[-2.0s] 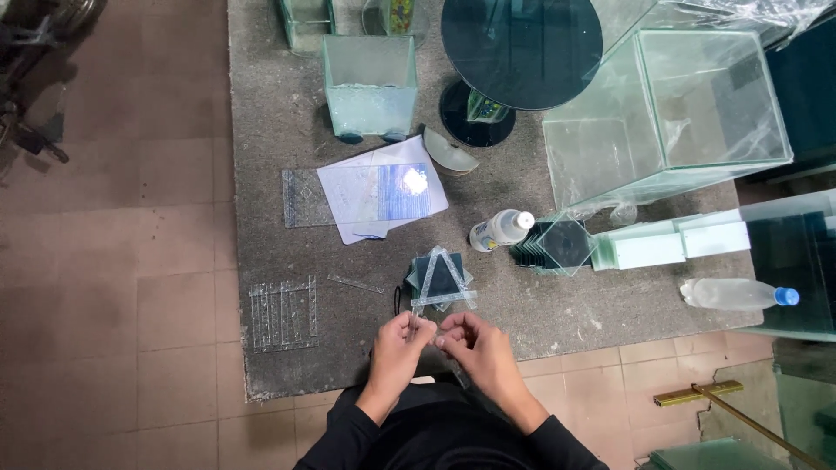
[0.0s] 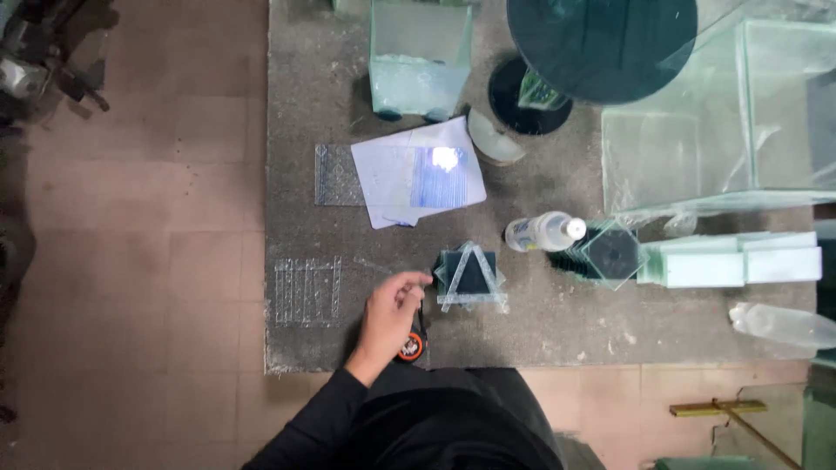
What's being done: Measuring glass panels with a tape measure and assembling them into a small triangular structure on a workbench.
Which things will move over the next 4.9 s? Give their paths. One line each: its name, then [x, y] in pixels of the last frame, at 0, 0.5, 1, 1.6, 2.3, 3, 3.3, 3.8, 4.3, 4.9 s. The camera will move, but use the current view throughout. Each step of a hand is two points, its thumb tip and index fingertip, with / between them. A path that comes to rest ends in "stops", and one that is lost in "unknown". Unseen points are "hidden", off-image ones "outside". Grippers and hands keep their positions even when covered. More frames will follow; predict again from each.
narrow clear glass strip: hidden [446, 283] [453, 286] [457, 280] [455, 269] [455, 270] [457, 271] [455, 280] stops
narrow clear glass strip: [336, 290] [336, 290] [336, 290] [336, 290] [336, 290] [336, 290] [336, 290] [336, 289] [349, 296] [457, 319]
left hand: [413, 292]/[426, 276] [443, 295]/[450, 280] [454, 277]/[458, 248] [467, 277]/[463, 248] [463, 268]/[457, 258] [467, 270]/[457, 261] [468, 271]/[455, 258] [340, 310]/[332, 297] [344, 312]/[345, 307] [456, 321]/[456, 310]

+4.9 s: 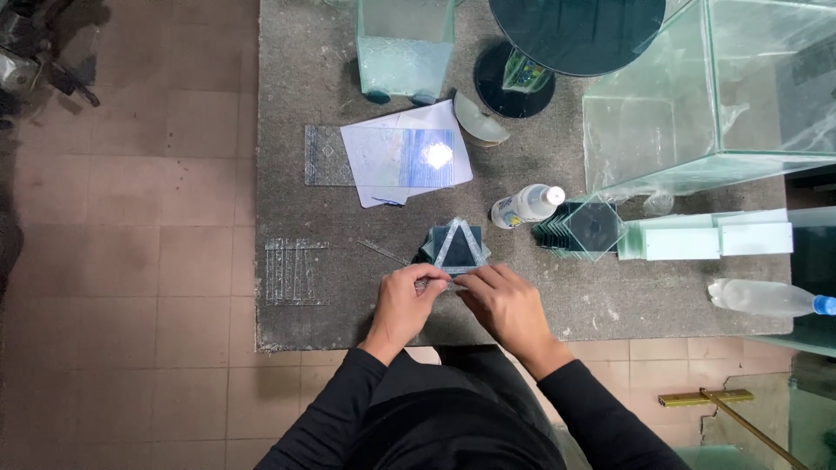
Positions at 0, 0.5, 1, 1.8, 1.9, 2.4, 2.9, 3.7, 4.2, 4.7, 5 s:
narrow clear glass strip: [295, 272] [295, 272] [295, 272] [304, 271] [303, 274] [355, 283] [428, 296] [475, 249] stops
narrow clear glass strip: [285, 272] [285, 272] [285, 272] [285, 272] [285, 272] [285, 272] [285, 272] [285, 272] [285, 272] [305, 281] [307, 284]
left hand: [446, 282]/[445, 273] [422, 289]/[417, 267] [408, 288]/[405, 267] [325, 279]/[320, 271] [323, 279]/[322, 273] [383, 304]/[379, 303] [413, 307]/[406, 292] [379, 311]/[381, 296] [354, 295]/[354, 283] [316, 289]/[310, 287] [316, 289]/[310, 286]
right hand: [464, 291]/[461, 285] [470, 277]/[469, 269] [471, 278]/[470, 271] [518, 293]/[514, 292] [511, 299]/[508, 297] [405, 327]/[405, 306] [434, 309]/[438, 299] [476, 256]/[480, 247] [485, 245]/[489, 242] [500, 276]/[505, 265] [488, 286]/[495, 257]

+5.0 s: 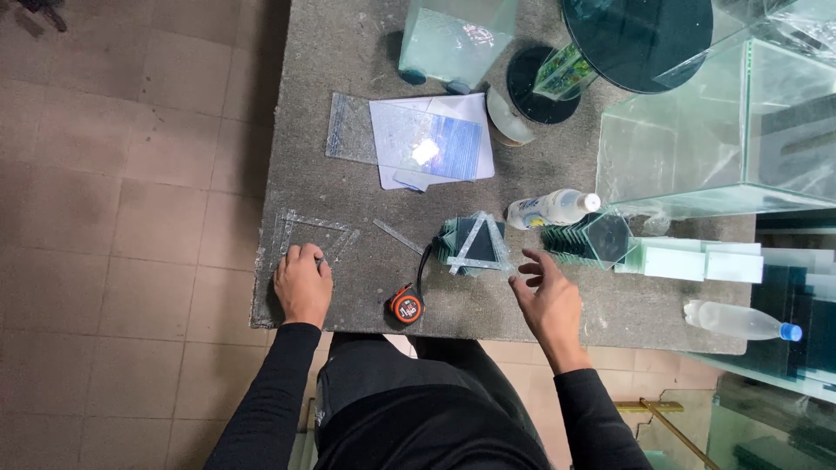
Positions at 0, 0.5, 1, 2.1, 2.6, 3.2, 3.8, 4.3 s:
narrow clear glass strip: [317, 258] [318, 258] [318, 257] [343, 256] [461, 234] [467, 239] stops
left hand: [323, 265]/[318, 261] [324, 265]/[319, 261] [323, 265]/[319, 261] [345, 280]/[345, 267] [455, 240]/[456, 239] [463, 237]/[462, 241] stops
right hand: [515, 280]/[524, 253] [523, 282]/[523, 253] [514, 284]/[524, 253] [537, 286]/[542, 267] [522, 294]/[518, 283] [537, 306]/[532, 294] [537, 301]/[531, 289] [525, 284]/[522, 269]

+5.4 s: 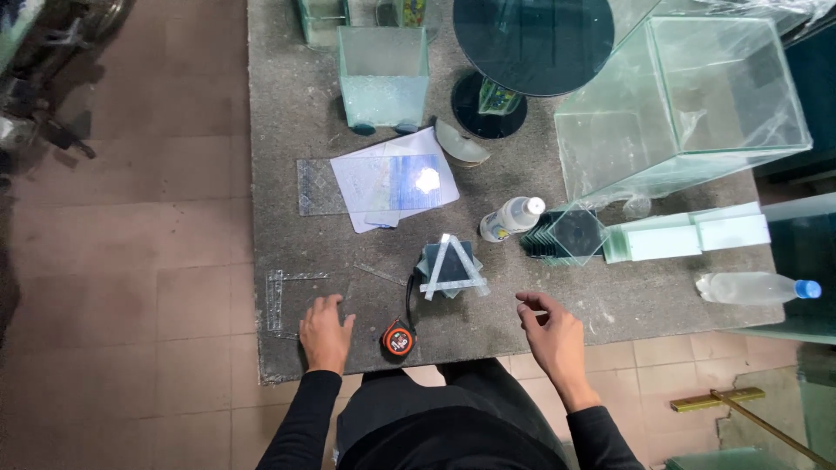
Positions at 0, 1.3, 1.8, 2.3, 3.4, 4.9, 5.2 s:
narrow clear glass strip: hidden [458, 313] [453, 284] stops
narrow clear glass strip: [298, 333] [298, 333] [298, 333] [298, 333] hidden [470, 260] [470, 260]
left hand: [347, 317]/[340, 307] [453, 320]/[449, 313] [428, 305]/[418, 278] [423, 306]/[417, 282] [337, 329]/[339, 330] [361, 314]/[362, 306] [330, 312]/[330, 300]
right hand: [523, 310]/[517, 300] [468, 316]/[467, 307] [467, 288]/[463, 281] [463, 289]/[459, 280] [446, 320]/[441, 308] [474, 267]/[480, 257] [478, 270]/[479, 263]

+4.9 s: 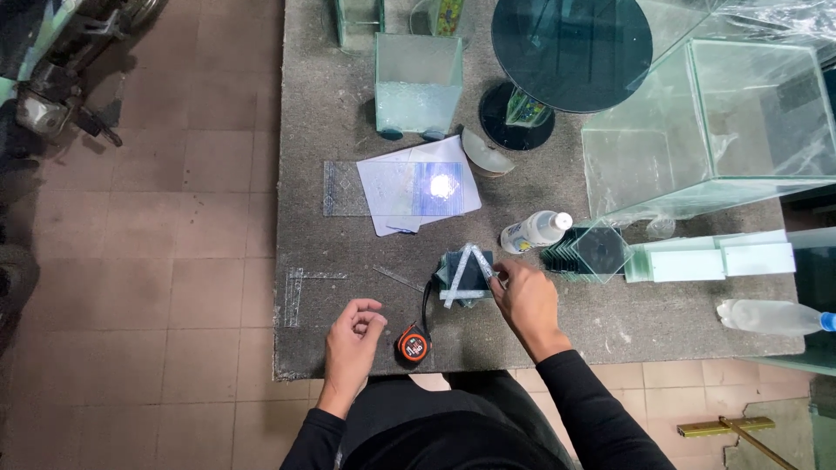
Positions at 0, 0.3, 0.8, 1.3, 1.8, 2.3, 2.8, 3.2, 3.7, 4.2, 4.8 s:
narrow clear glass strip: [289, 298] [289, 298] [289, 298] [289, 298] [289, 298] [289, 298] [289, 298] [289, 298] [289, 298] [287, 292] [311, 296]
left hand: [379, 319]/[380, 312] [348, 315]/[348, 303] [442, 303]/[448, 281] [437, 304]/[442, 286] [440, 300]/[442, 292] [441, 298]/[442, 293] [435, 299]/[444, 290] [441, 283]/[449, 266] [444, 288]/[451, 272] [299, 303]/[278, 293] [306, 319]/[303, 321]
right hand: [492, 280]/[498, 270] [496, 283]/[497, 275] [504, 281]/[499, 269] [521, 308]/[511, 288] [507, 306]/[505, 291] [507, 306]/[505, 293] [510, 310]/[507, 296] [508, 302]/[508, 289] [510, 300]/[509, 289] [545, 304]/[545, 293] [546, 304]/[544, 294]

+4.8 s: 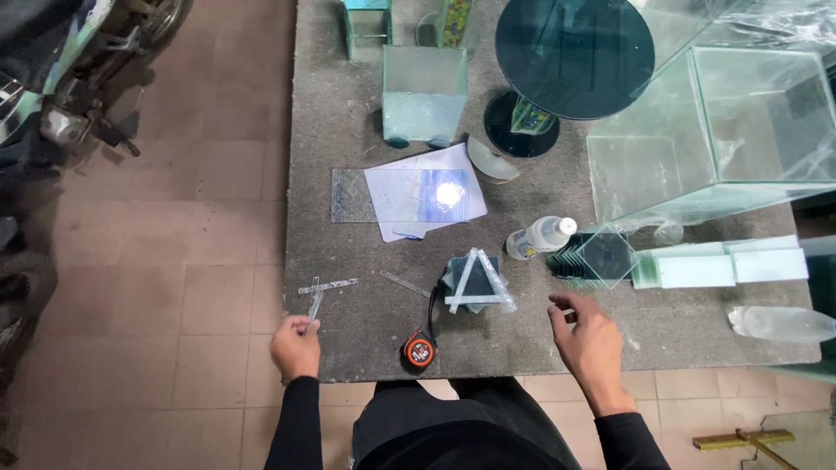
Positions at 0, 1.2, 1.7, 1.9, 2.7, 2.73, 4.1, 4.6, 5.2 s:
narrow clear glass strip: [315, 305] [464, 276] stops
narrow clear glass strip: [328, 286] [328, 286] [328, 286] [328, 286] [328, 286] [328, 286] [478, 325] [477, 302] [474, 299]
left hand: [315, 324]/[311, 326] [457, 272]/[461, 275] [459, 275]/[457, 277] [460, 275]/[457, 277] [443, 271]/[441, 269] [435, 272]/[431, 268] [472, 327]/[473, 322] [426, 297]/[418, 279] [335, 303]/[335, 293]
right hand: [552, 310]/[551, 300] [534, 315]/[525, 310] [547, 315]/[536, 307] [546, 316]/[536, 307] [503, 283]/[505, 269] [505, 285]/[507, 270] [486, 331]/[487, 319] [483, 310]/[484, 305] [481, 304]/[482, 296]

